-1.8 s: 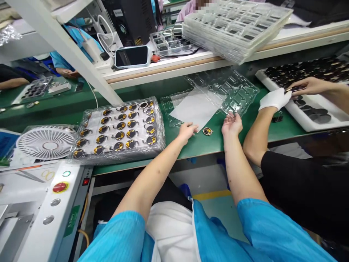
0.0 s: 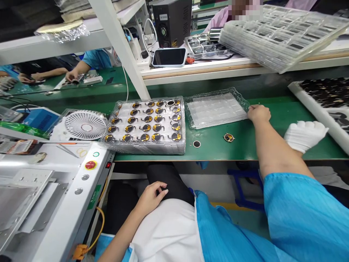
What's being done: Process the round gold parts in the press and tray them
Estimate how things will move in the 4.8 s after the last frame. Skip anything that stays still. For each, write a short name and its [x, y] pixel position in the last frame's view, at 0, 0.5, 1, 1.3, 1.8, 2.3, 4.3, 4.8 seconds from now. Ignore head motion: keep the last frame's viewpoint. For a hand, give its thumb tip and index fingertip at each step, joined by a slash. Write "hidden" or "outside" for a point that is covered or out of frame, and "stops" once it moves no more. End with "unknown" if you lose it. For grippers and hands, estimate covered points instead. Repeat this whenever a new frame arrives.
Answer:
clear empty plastic tray: hidden [213, 108] [221, 113] stops
left hand: [167, 190]/[167, 188] [167, 190]/[168, 188] [159, 196]/[159, 192] [148, 202]/[148, 198] [141, 217]/[142, 218] [140, 221]/[140, 215] outside outside

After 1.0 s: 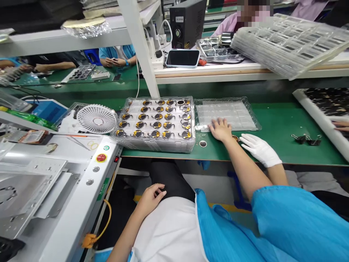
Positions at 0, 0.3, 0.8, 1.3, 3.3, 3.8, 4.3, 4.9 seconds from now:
left hand: [164, 191]/[165, 188] [153, 197]/[152, 194] [146, 210]/[146, 213] [144, 215]/[144, 209] outside outside outside unknown
right hand: [209, 124]/[212, 120] [208, 125]/[211, 120] [207, 124]/[211, 121] [199, 149]/[201, 142] unknown

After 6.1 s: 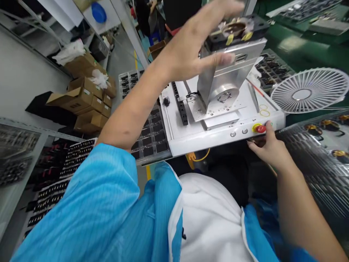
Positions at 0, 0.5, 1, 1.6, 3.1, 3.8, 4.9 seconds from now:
round gold watch case: [257, 141] [251, 144] [220, 154] [216, 159] [202, 168] [198, 162] [208, 169]
round black display with flex cable: hidden [316, 127] [316, 127] [319, 126] [220, 157] [210, 148] [213, 145]
left hand: [229, 60]/[233, 17] [213, 157]/[216, 146] [221, 158]/[222, 146] [217, 164]/[216, 153] [198, 170]/[211, 151] [195, 165]/[205, 146] [210, 186]/[213, 154]
right hand: [247, 144]/[267, 124] [241, 150]/[251, 135] [239, 152]/[243, 140] [302, 129]/[314, 129] [218, 156]/[212, 152] [237, 113]/[242, 115] [213, 145]/[213, 143]

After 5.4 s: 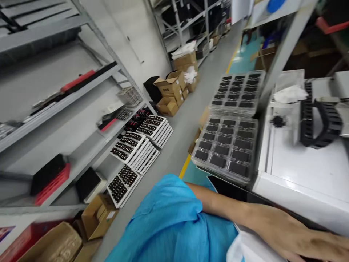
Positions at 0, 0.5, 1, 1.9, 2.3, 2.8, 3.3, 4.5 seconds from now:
round gold watch case: outside [308, 255] [347, 238] [342, 249] [342, 249] outside [339, 230] hidden
round black display with flex cable: outside outside outside [344, 251] [345, 250] outside [339, 230] hidden

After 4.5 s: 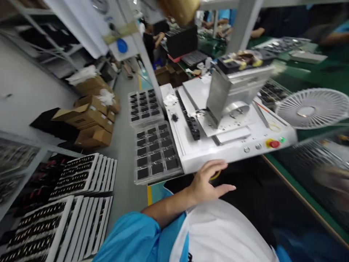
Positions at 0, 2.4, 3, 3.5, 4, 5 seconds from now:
round gold watch case: [242, 57] [242, 57] [242, 57] [242, 57] [242, 58] [292, 157]
round gold watch case: hidden [161, 129] [161, 128] [174, 118] [166, 122] [255, 48]
clear tray with black pads: [155, 151] [142, 104] stops
left hand: [236, 191]/[227, 166] [155, 117]/[154, 112] [161, 131]/[163, 127] [172, 127]/[173, 123] [165, 129]/[164, 130] [242, 82]/[241, 62]

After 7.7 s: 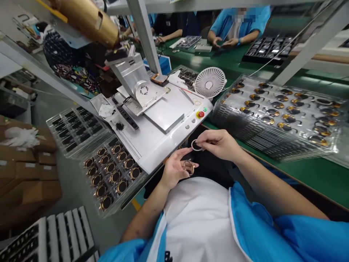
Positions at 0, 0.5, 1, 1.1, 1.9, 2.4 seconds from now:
round gold watch case: [188, 167] [179, 172] [181, 176] [186, 172] [188, 176] [174, 166]
round black display with flex cable: [197, 145] [180, 153] [172, 151] [180, 150] [185, 151] [183, 157]
left hand: [187, 176]/[187, 152] [179, 179]/[179, 154] [189, 186]/[174, 155] [192, 182]/[182, 154] [194, 186]/[188, 161] [178, 175]/[173, 157]
right hand: [198, 144]/[196, 145] [181, 118]/[186, 117] [180, 142]/[184, 142] [181, 151]/[181, 148] [181, 158]/[184, 152] [181, 159]/[186, 157]

